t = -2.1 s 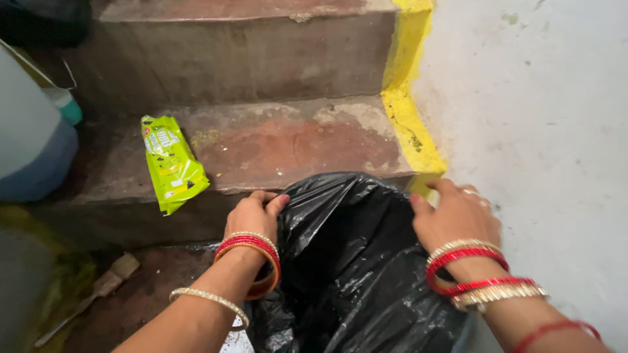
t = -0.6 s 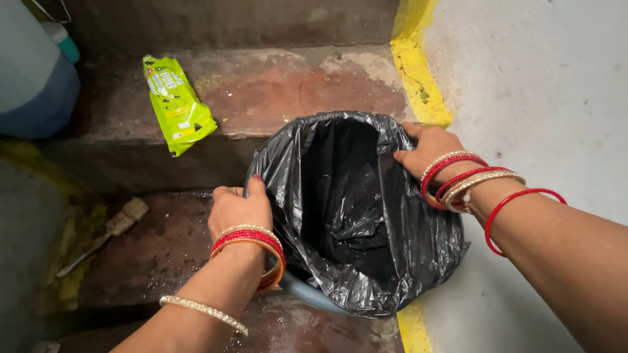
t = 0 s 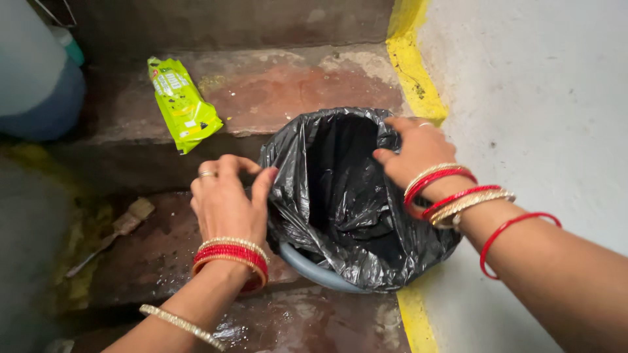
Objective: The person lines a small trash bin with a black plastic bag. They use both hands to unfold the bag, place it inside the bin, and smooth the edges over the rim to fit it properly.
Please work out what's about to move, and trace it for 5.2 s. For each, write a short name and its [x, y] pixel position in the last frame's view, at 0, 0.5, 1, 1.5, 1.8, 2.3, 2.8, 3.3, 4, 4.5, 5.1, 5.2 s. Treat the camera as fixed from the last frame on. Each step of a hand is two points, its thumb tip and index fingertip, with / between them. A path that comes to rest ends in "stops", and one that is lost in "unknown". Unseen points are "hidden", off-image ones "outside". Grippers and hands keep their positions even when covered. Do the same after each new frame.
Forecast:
black plastic trash bag: [353, 196] [371, 196] [370, 200] [368, 204] [363, 203] [360, 207] [362, 209] [355, 208] [358, 214] [358, 199] stops
left hand: [272, 172]/[250, 171] [309, 235]/[316, 229] [324, 242]/[329, 230] [324, 267]/[318, 244] [307, 263]/[312, 259] [317, 281]/[302, 273] [306, 295]/[325, 267] [327, 296]/[340, 266] [355, 245]/[359, 225] [349, 199]/[332, 163] [368, 193]/[348, 157] [378, 186]/[363, 152]
right hand: [376, 153]/[389, 119] [344, 233]/[346, 211] [340, 266]/[351, 254] [335, 271]/[349, 258] [332, 290]/[342, 269] [336, 288]/[343, 284] [358, 299]/[358, 262] [378, 305]/[381, 265] [413, 255]/[414, 225] [384, 213]/[416, 180] [439, 178]/[439, 169] [446, 170]/[443, 173]

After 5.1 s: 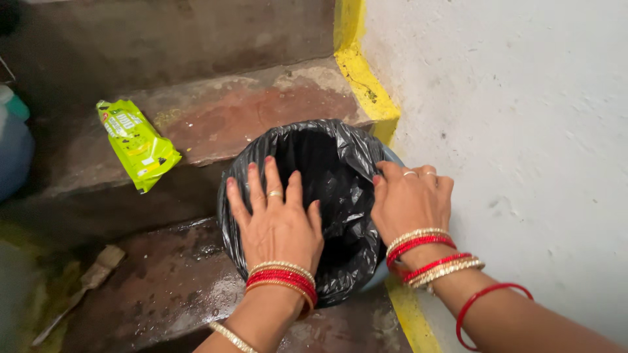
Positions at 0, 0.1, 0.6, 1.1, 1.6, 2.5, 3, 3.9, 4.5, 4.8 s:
left hand: [314, 204]/[291, 173] [323, 196]/[305, 166] [356, 197]/[338, 171] [396, 198]/[377, 168] [406, 204]/[381, 169] [299, 218]/[255, 188] [292, 221]/[230, 196] [259, 249]/[224, 198] [262, 252]/[222, 197] [275, 220]/[246, 193]
right hand: [379, 179]/[381, 170] [385, 171]/[386, 173] [368, 183]/[380, 173] [390, 163]/[397, 166] [416, 166]/[416, 170] [350, 198]/[377, 160] [353, 204]/[390, 167] [399, 210]/[386, 174] [402, 204]/[386, 171] [374, 199]/[380, 173]

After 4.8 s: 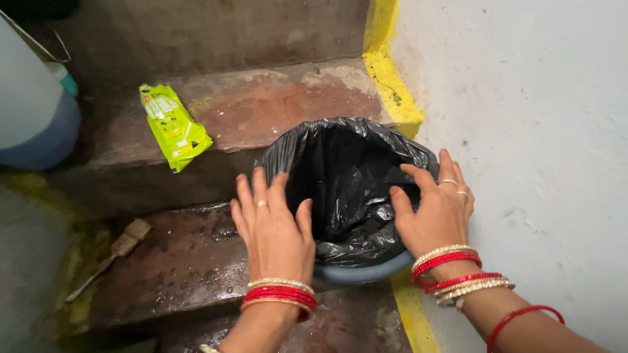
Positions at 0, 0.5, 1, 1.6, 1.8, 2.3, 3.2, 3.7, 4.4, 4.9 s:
black plastic trash bag: [347, 192] [348, 201] [347, 216] [343, 218] [342, 217] [342, 204] [344, 201] [338, 205] [339, 200] [338, 195]
left hand: [304, 202]/[279, 174] [329, 271]/[319, 257] [318, 290]/[317, 281] [314, 288]/[302, 276] [279, 232]/[264, 220] [284, 236]/[249, 232] [273, 230]/[265, 230] [260, 225]/[232, 214] [402, 273]/[385, 234] [384, 269]/[415, 239]
right hand: [397, 191]/[405, 167] [352, 276]/[356, 261] [358, 302]/[363, 295] [357, 302]/[365, 290] [343, 275]/[340, 267] [303, 280]/[304, 268] [303, 278]/[297, 272] [314, 266]/[311, 257] [401, 215]/[427, 202] [441, 204]/[440, 192]

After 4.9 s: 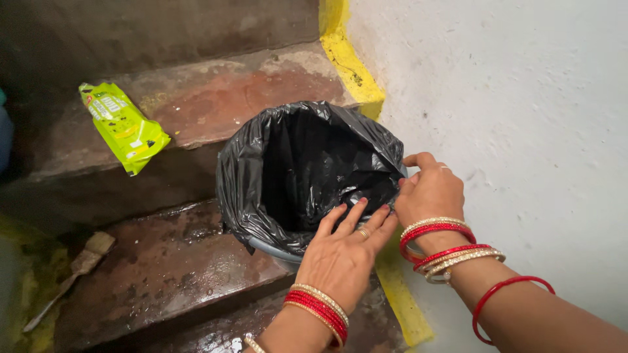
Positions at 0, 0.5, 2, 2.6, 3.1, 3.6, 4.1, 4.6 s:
black plastic trash bag: [310, 178] [311, 178] [301, 193] [310, 186] [314, 181] [317, 181] [312, 184] [307, 191]
left hand: [362, 245]/[389, 212] [361, 237]/[373, 212] [275, 147]/[244, 112] [268, 164]/[229, 127] [263, 208]/[229, 153] [293, 211]/[258, 167] [319, 266]/[316, 225] [304, 271]/[316, 245]
right hand: [411, 177]/[409, 165] [413, 174]/[418, 157] [322, 136]/[341, 108] [340, 147]/[368, 115] [364, 188]/[384, 129] [349, 194]/[372, 151] [318, 256]/[328, 230] [322, 272]/[334, 254]

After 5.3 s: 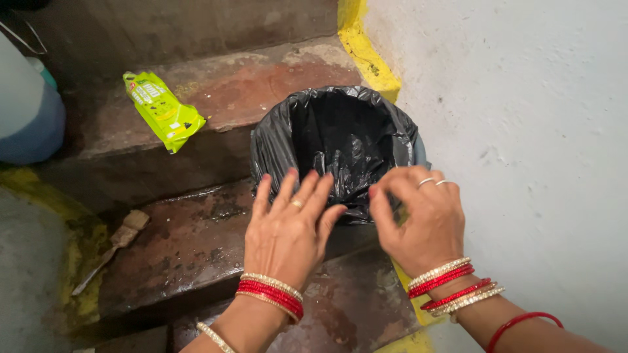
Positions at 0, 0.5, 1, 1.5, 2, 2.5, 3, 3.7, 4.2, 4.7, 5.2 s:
black plastic trash bag: [336, 154] [340, 154] [341, 152] [340, 152] [338, 154] [336, 154] [334, 154] [336, 155] [334, 165] stops
left hand: [338, 208]/[324, 176] [322, 156]/[274, 138] [317, 164]/[255, 156] [300, 165]/[250, 173] [281, 150]/[225, 157] [324, 144]/[277, 129] [299, 144]/[249, 144] [276, 136]/[226, 139] [308, 120]/[288, 92] [298, 112]/[273, 91] [298, 113]/[270, 92]
right hand: [374, 192]/[379, 190] [358, 163]/[384, 138] [363, 168]/[421, 147] [383, 163]/[435, 161] [397, 153]/[455, 141] [355, 151]/[388, 125] [367, 148]/[408, 125] [380, 134]/[420, 124] [326, 107]/[346, 79] [330, 98]/[348, 81] [334, 93]/[349, 84]

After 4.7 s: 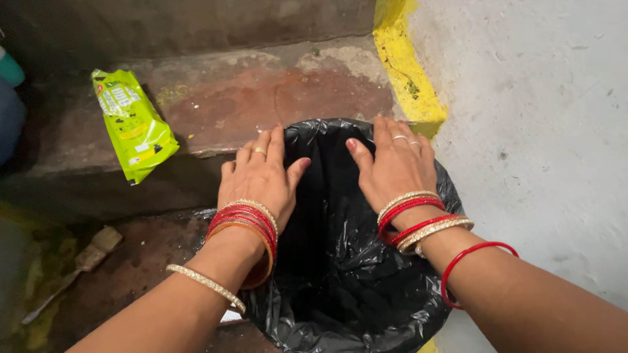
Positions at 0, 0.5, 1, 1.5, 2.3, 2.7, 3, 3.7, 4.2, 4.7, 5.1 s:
black plastic trash bag: [341, 237] [346, 237] [341, 237] [357, 230] [354, 230] [355, 228] [351, 228] [361, 234] [360, 234] stops
left hand: [306, 161]/[275, 125] [304, 163]/[271, 127] [320, 193]/[277, 160] [313, 215]/[266, 174] [312, 214]/[260, 175] [313, 213]/[259, 175] [312, 213]/[258, 171] [296, 175]/[268, 135] [289, 183]/[265, 134] stops
right hand: [352, 142]/[381, 116] [359, 135]/[383, 118] [372, 178]/[424, 145] [390, 206]/[445, 169] [413, 195]/[474, 175] [423, 190]/[485, 182] [406, 182]/[481, 157] [300, 163]/[302, 119] [322, 149]/[338, 112] [369, 152]/[401, 120] [397, 175]/[440, 141]

